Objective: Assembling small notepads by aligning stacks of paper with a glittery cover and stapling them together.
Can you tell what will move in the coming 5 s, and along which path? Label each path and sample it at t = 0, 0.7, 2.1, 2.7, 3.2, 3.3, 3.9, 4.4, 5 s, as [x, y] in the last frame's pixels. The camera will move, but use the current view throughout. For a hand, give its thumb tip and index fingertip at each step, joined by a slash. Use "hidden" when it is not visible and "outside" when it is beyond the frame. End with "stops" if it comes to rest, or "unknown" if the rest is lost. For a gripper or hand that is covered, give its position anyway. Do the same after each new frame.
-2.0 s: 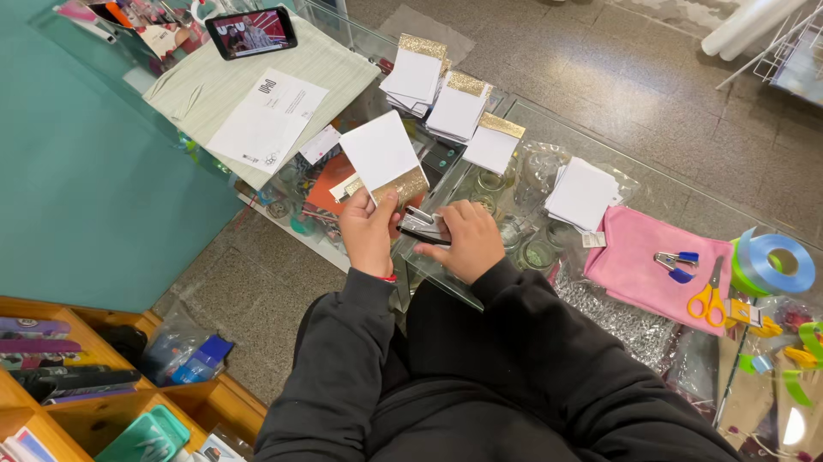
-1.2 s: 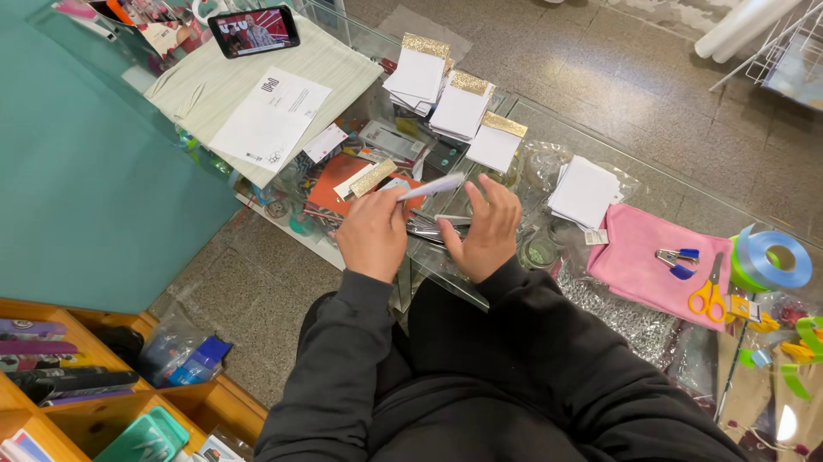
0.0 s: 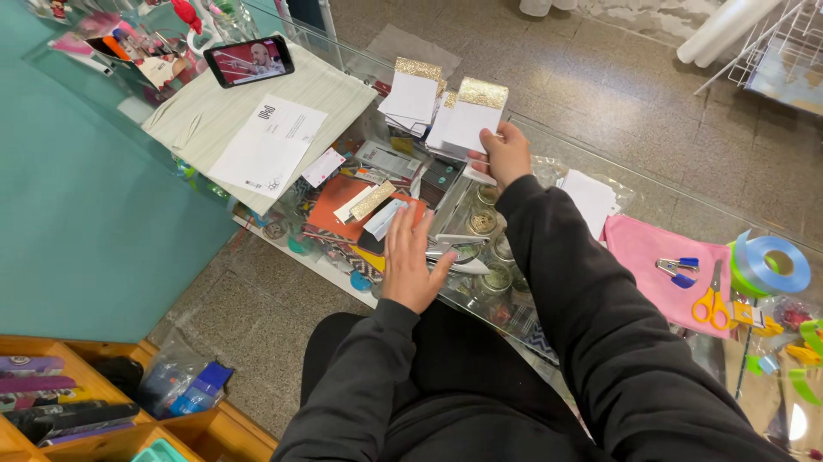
notepad with gold glitter cover: [473, 117] [456, 103] [459, 122] stops
black and silver stapler: [458, 254] [458, 254] [488, 257] [503, 257] [507, 229] stops
small stack of white paper: hidden hidden [588, 201] [588, 204] [516, 200] [470, 231] [430, 231] [445, 244] [446, 243]
left hand: [456, 252]/[431, 213] [456, 251]/[435, 222] [478, 271]/[470, 251] [491, 256]/[488, 236] [466, 229]/[480, 228] [444, 221]/[462, 228] [431, 234]/[428, 223] [448, 253]/[447, 237] [390, 237]/[388, 220]
right hand: [484, 131]/[487, 126] [465, 118]/[468, 120] [570, 236]/[576, 209] [583, 222]/[580, 214] [545, 221]/[532, 205] [505, 257]/[479, 242] [464, 272]/[456, 235] [463, 261]/[464, 236] [468, 246]/[477, 255]

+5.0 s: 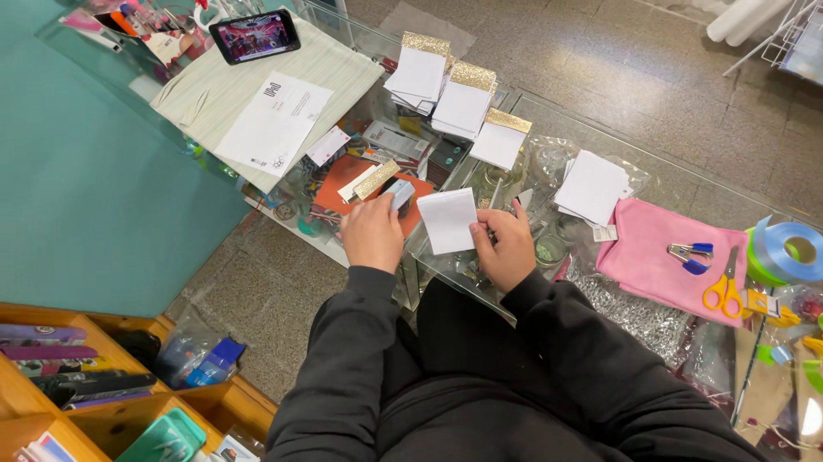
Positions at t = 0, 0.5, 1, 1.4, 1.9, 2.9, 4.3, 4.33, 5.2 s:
black and silver stapler: [509, 205] [509, 205] [509, 205] [509, 205] [509, 205] [509, 205] [461, 224] [458, 225] [445, 227]
small stack of white paper: [449, 221] [447, 230] [451, 237] [434, 210] [463, 198] [453, 200] [380, 175] [380, 174] [407, 173]
light blue cover strip: [399, 194] [417, 194] [435, 214] [439, 203] [472, 230] [455, 229] [405, 205] [405, 204] [431, 202]
left hand: [393, 214]/[391, 197] [403, 201]/[403, 187] [433, 223]/[434, 208] [427, 214]/[433, 208] [458, 239]/[470, 231] [451, 223]/[447, 222] [393, 205]/[391, 204] [393, 205]/[390, 205] [422, 203]/[418, 204]
right hand: [470, 224]/[480, 233] [473, 227]/[475, 231] [473, 228]/[471, 225] [481, 221]/[479, 212] [485, 226]/[476, 239] [475, 227]/[472, 216] [472, 244]/[480, 201] [468, 243]/[478, 201] [435, 245]/[442, 222]

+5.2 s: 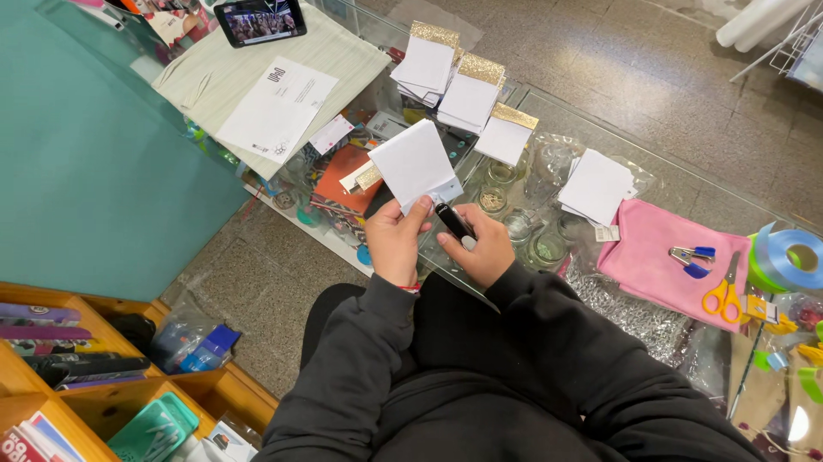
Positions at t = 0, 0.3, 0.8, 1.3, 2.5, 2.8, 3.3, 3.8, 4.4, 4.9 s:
black and silver stapler: [453, 221] [457, 219] [464, 221] [462, 222] [449, 226] [471, 231] stops
small stack of white paper: [414, 164] [421, 166] [424, 168] [410, 165] [434, 184] [450, 209] [445, 219] [516, 167] [504, 135] [507, 140]
light blue cover strip: [437, 195] [443, 196] [448, 200] [435, 195] [421, 208] [445, 191] [484, 163] [523, 135] [515, 116] [519, 116]
left hand: [428, 196]/[423, 197] [434, 199]/[428, 199] [439, 202]/[434, 201] [425, 196]/[418, 191] [421, 209]/[416, 202] [413, 217]/[423, 211] [418, 223]/[429, 209] [426, 214]/[420, 195] [417, 219]/[418, 211] [447, 242]/[454, 237]
right hand: [439, 239]/[447, 217] [442, 232]/[452, 227] [446, 230]/[460, 232] [447, 231]/[451, 213] [438, 249]/[458, 211] [451, 224]/[484, 179] [450, 231]/[448, 226] [543, 179]/[532, 173] [506, 145]/[531, 131] [495, 173]/[493, 166]

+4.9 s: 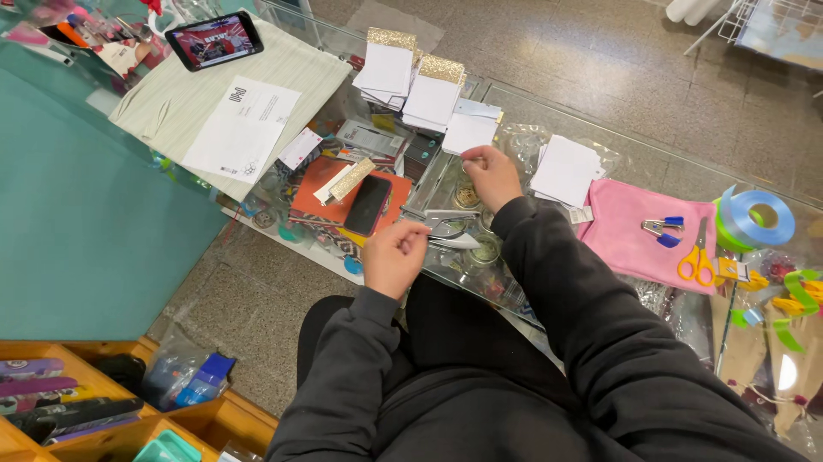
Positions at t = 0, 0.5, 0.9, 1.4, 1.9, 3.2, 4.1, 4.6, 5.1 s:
small stack of white paper: hidden [572, 159] [572, 159] [572, 159] [571, 159] [452, 228] [463, 235] stops
left hand: [423, 240]/[429, 234] [445, 252]/[453, 242] [444, 248]/[453, 236] [446, 248]/[455, 235] [446, 247]/[455, 234] [441, 225]/[441, 218] [452, 235]/[452, 223] stops
right hand: [464, 167]/[461, 160] [520, 195]/[525, 176] [551, 196]/[551, 183] [554, 193]/[553, 184] [553, 188]/[552, 188] [475, 272]/[480, 241] [659, 329]/[719, 319] [631, 361]/[665, 312] [695, 328]/[742, 288]

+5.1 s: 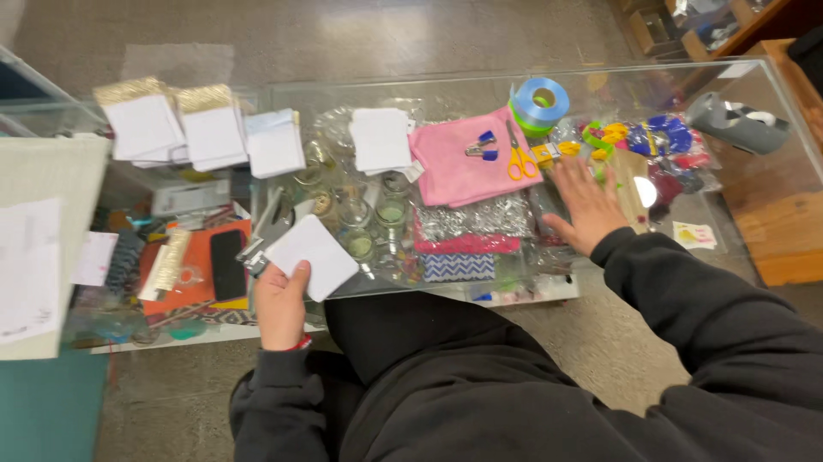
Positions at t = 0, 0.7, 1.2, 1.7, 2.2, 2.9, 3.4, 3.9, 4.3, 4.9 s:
small stack of white paper: [311, 257] [310, 258] [309, 257] [309, 257] [306, 259] [288, 262] [282, 253] [283, 248] [286, 256] [282, 262]
left hand: [306, 262]/[303, 250] [302, 258]/[301, 253] [301, 259]/[301, 253] [300, 260]/[300, 252] [294, 260]/[286, 244] [282, 256]/[276, 247] [280, 263]/[267, 252] [279, 263]/[271, 249] [150, 284]/[155, 264] [106, 274]/[92, 261]
right hand: [539, 219]/[554, 168] [375, 170]/[369, 161] [372, 168]/[375, 168] [371, 163]/[372, 165] [369, 165]/[366, 160] [310, 307]/[302, 298] [303, 253]/[283, 222] [298, 250]/[283, 234] [300, 248]/[301, 242] [294, 251]/[293, 248]

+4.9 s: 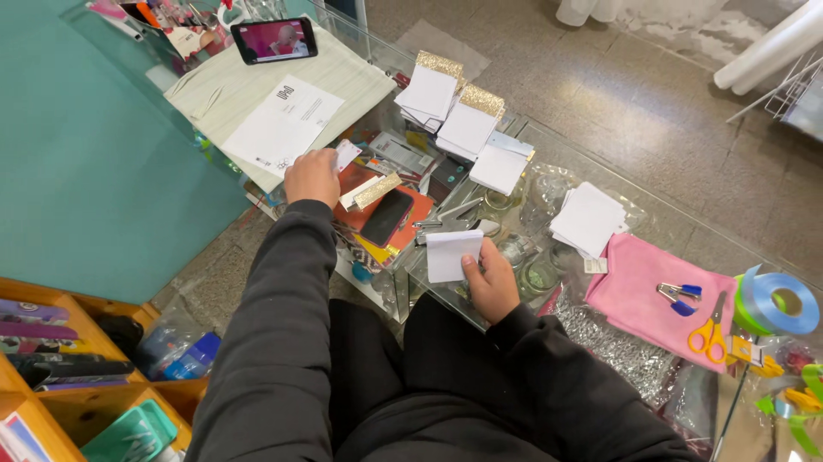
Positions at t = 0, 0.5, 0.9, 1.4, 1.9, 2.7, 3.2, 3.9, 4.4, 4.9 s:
white cover strip with pink dots: [345, 154] [399, 168] [454, 227] [453, 233] [453, 235] [455, 237] [457, 235] [448, 237] [449, 236] [462, 234]
left hand: [335, 171]/[334, 156] [384, 174]/[389, 167] [437, 222]/[445, 217] [435, 227]/[443, 222] [442, 233]/[449, 221] [450, 232]/[447, 225] [449, 235]/[449, 223] [439, 247]/[443, 215] [438, 244]/[434, 222] [449, 234]/[446, 228]

